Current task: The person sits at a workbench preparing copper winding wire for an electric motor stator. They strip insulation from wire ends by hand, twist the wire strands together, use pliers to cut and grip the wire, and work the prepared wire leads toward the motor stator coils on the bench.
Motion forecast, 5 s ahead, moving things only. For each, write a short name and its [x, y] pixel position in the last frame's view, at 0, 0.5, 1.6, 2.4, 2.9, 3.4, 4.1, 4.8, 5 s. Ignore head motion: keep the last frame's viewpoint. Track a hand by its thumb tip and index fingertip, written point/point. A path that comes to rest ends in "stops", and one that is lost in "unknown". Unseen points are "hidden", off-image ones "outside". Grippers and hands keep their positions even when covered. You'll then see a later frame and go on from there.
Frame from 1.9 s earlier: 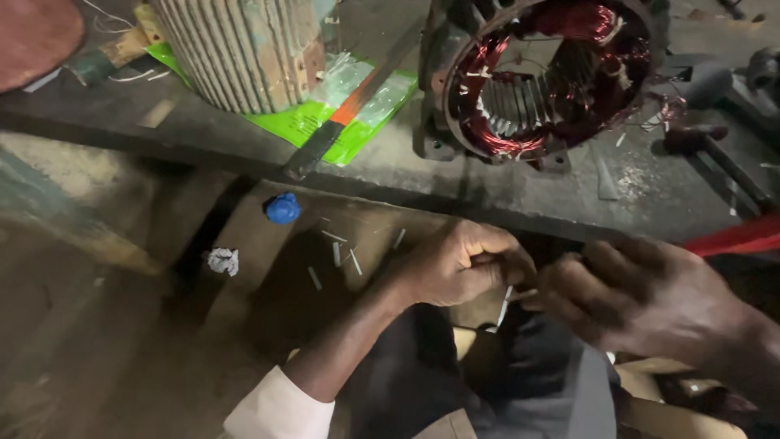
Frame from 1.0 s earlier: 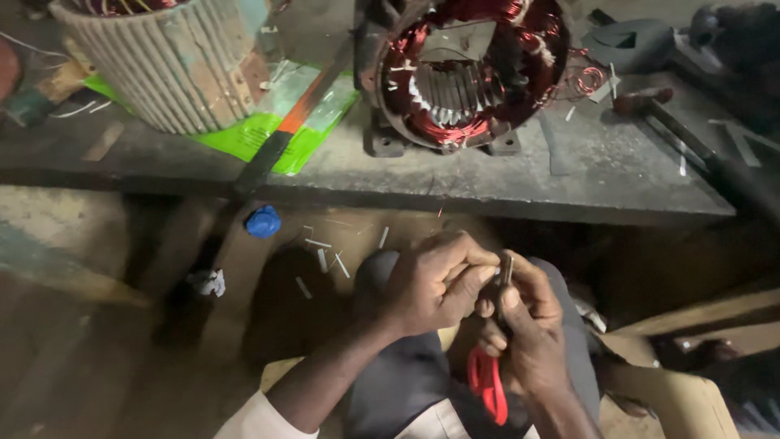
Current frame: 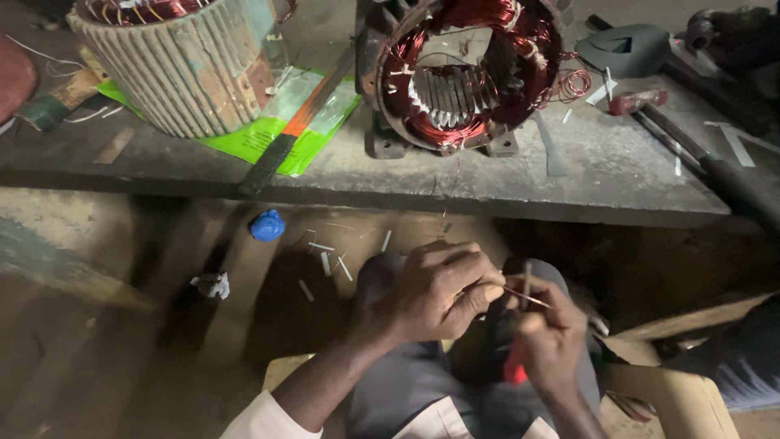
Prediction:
red-handled scissors: [520, 335] [587, 300] [656, 299] [480, 357] [517, 359] [542, 381] [582, 378] [519, 405] [501, 388]
copper wire lead: [506, 289] [501, 279] [483, 273] [497, 282] [507, 298] [509, 311] [506, 315] [516, 323] [515, 314]
left hand: [497, 295]/[489, 288] [477, 272]/[480, 270] [467, 262]/[473, 262] [475, 290]/[484, 278] [490, 301]/[485, 289] [495, 314]/[488, 307] [493, 314]/[486, 306] [501, 326]/[502, 316] [501, 324]/[501, 317]
right hand: [524, 313]/[517, 285] [520, 311]/[549, 274] [559, 330]/[572, 309] [511, 282]/[483, 304] [542, 308]/[517, 309] [569, 322]/[550, 337] [614, 322]/[589, 337] [529, 357]/[520, 323] [533, 337]/[516, 310]

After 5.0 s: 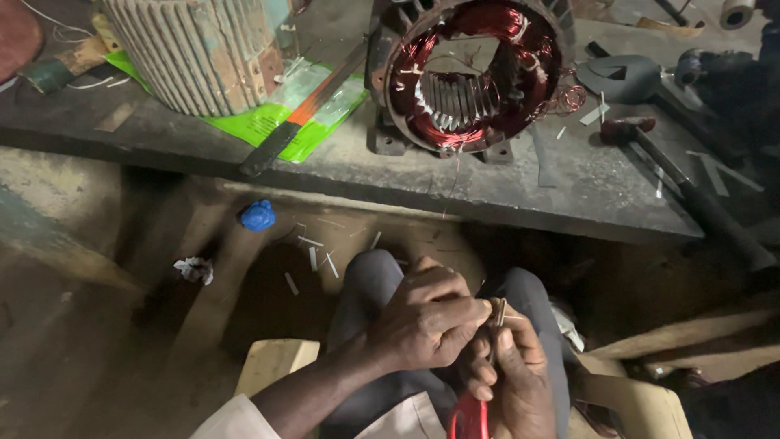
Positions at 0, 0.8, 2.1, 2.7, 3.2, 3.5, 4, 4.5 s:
red-handled scissors: [479, 384] [515, 360] [641, 300] [489, 357] [497, 340] [525, 319] [647, 252] [604, 259]
copper wire lead: [497, 313] [488, 313] [456, 243] [476, 270] [480, 267] [481, 260] [476, 265] [466, 256]
left hand: [485, 321]/[485, 315] [474, 311]/[470, 306] [442, 244]/[445, 244] [460, 270]/[448, 274] [464, 269]/[467, 263] [459, 263]/[464, 251] [457, 268]/[457, 269] [447, 259]/[449, 257]
right hand: [512, 337]/[497, 311] [542, 316]/[545, 302] [548, 340]/[533, 315] [522, 289]/[503, 270] [508, 273]/[495, 262] [539, 264]/[524, 249] [551, 300]/[573, 236] [545, 271]/[539, 266]

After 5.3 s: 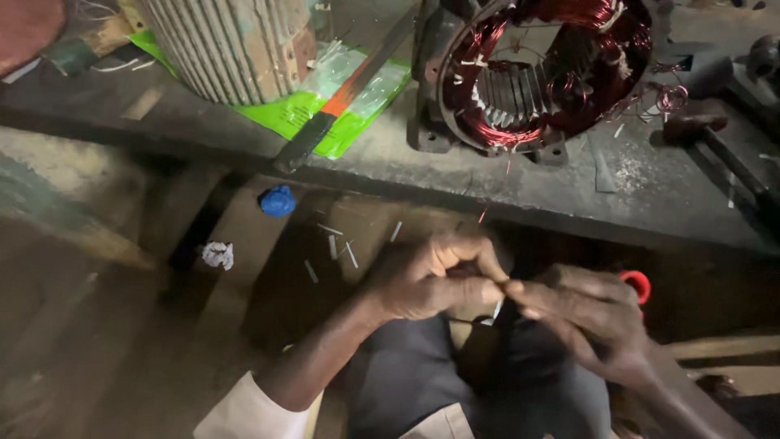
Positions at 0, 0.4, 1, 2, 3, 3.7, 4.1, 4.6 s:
red-handled scissors: [597, 290] [731, 285] [669, 162] stops
copper wire lead: [503, 288] [489, 196] [535, 124] [549, 183] [543, 174] [557, 171] [558, 175] [551, 181]
left hand: [499, 297]/[501, 294] [477, 199]/[477, 204] [517, 126]/[519, 103] [540, 174]/[535, 178] [539, 147]/[562, 157] [550, 162]/[561, 162] [555, 165]/[551, 175] [552, 163]/[549, 173]
right hand: [537, 315]/[523, 287] [666, 260]/[655, 225] [576, 161]/[563, 143] [573, 184]/[547, 171] [570, 175]/[538, 173] [583, 158]/[542, 165] [586, 170]/[545, 193] [540, 196]/[608, 181]

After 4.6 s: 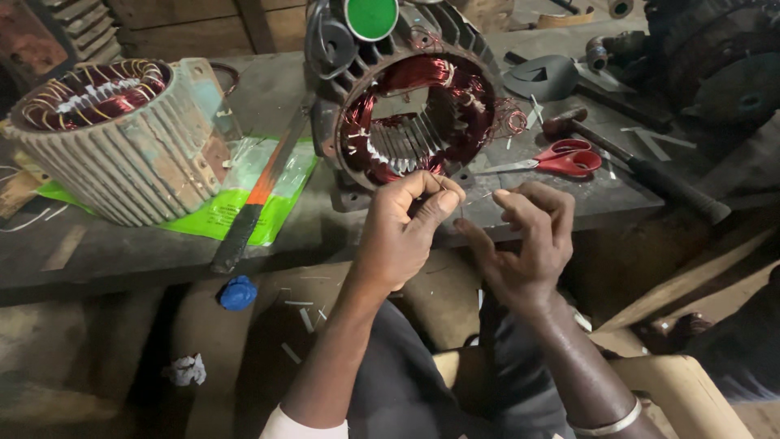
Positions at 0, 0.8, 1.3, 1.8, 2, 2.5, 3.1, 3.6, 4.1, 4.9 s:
red-handled scissors: [548, 162] [595, 169] [570, 216] [549, 220] [533, 222] [501, 216] [581, 255] [469, 232] [527, 267] [523, 282]
copper wire lead: [462, 207] [463, 184] [468, 180] [469, 189] [465, 192] [456, 182] [457, 179] [455, 193] [519, 238] [510, 238]
left hand: [456, 193]/[458, 201] [452, 192]/[454, 177] [444, 201]/[471, 181] [459, 205]/[472, 185] [469, 218]/[464, 192] [441, 189]/[443, 177] [439, 184]/[441, 175] [444, 195]/[448, 186] [484, 227]/[486, 222] [484, 233]/[491, 225]
right hand: [460, 222]/[504, 194] [544, 173]/[539, 156] [576, 198]/[563, 174] [554, 179]/[543, 159] [534, 186]/[524, 169] [482, 210]/[486, 187] [581, 212]/[565, 217] [465, 201]/[471, 222] [577, 254]/[538, 244] [532, 254]/[534, 245]

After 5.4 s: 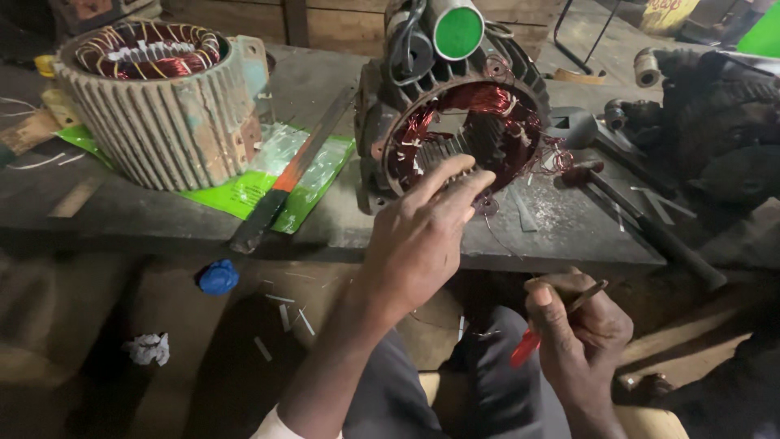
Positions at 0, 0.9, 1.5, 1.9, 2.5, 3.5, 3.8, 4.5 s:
red-handled scissors: [555, 321] [514, 255] [606, 283] [485, 287] [598, 223] [581, 380] [575, 371] [551, 343]
copper wire lead: [494, 232] [482, 187] [467, 248] [452, 254] [496, 195] [513, 281] [517, 299] [495, 269]
left hand: [468, 209]/[489, 177] [447, 198]/[473, 186] [457, 187]/[470, 179] [451, 186]/[459, 181] [466, 196]/[467, 191] [406, 169]/[435, 165] [499, 259]/[496, 237] [464, 271]/[478, 261]
right hand: [540, 291]/[535, 288] [503, 202]/[497, 197] [662, 221]/[587, 241] [465, 226]/[452, 222] [536, 206]/[528, 183] [560, 350]/[560, 335] [559, 334]/[550, 326] [575, 293]/[552, 283]

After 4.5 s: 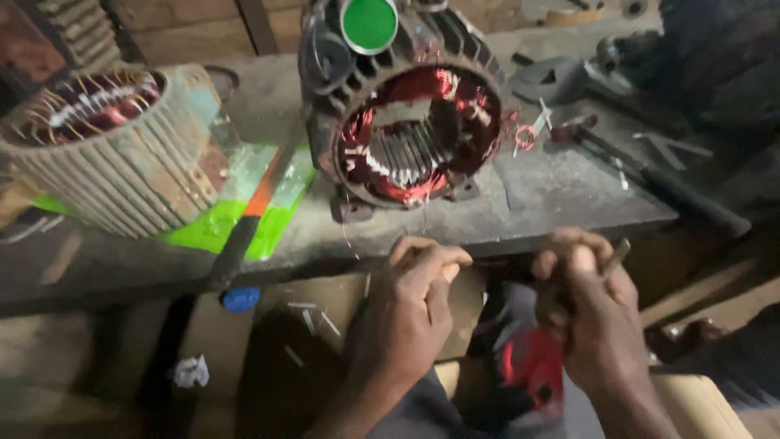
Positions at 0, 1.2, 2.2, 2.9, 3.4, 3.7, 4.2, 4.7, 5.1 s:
red-handled scissors: [561, 323] [491, 338] [606, 361] [643, 226] [535, 336] [493, 379] [530, 335] [580, 278] [681, 256]
copper wire lead: [475, 262] [494, 285] [484, 322] [486, 325] [412, 256] [499, 319] [514, 335] [496, 332] [490, 328]
left hand: [445, 268]/[460, 255] [482, 310]/[485, 301] [472, 316]/[475, 311] [455, 334]/[461, 326] [481, 311]/[476, 305] [484, 331]/[485, 322] [482, 325]/[483, 320] [481, 331]/[480, 325] [466, 317]/[466, 314]
right hand: [579, 267]/[555, 257] [495, 301]/[475, 317] [566, 357]/[570, 360] [524, 344]/[540, 286] [572, 371]/[595, 335] [526, 309]/[496, 354] [498, 355]/[523, 339] [490, 373]/[531, 309] [562, 356]/[583, 325]

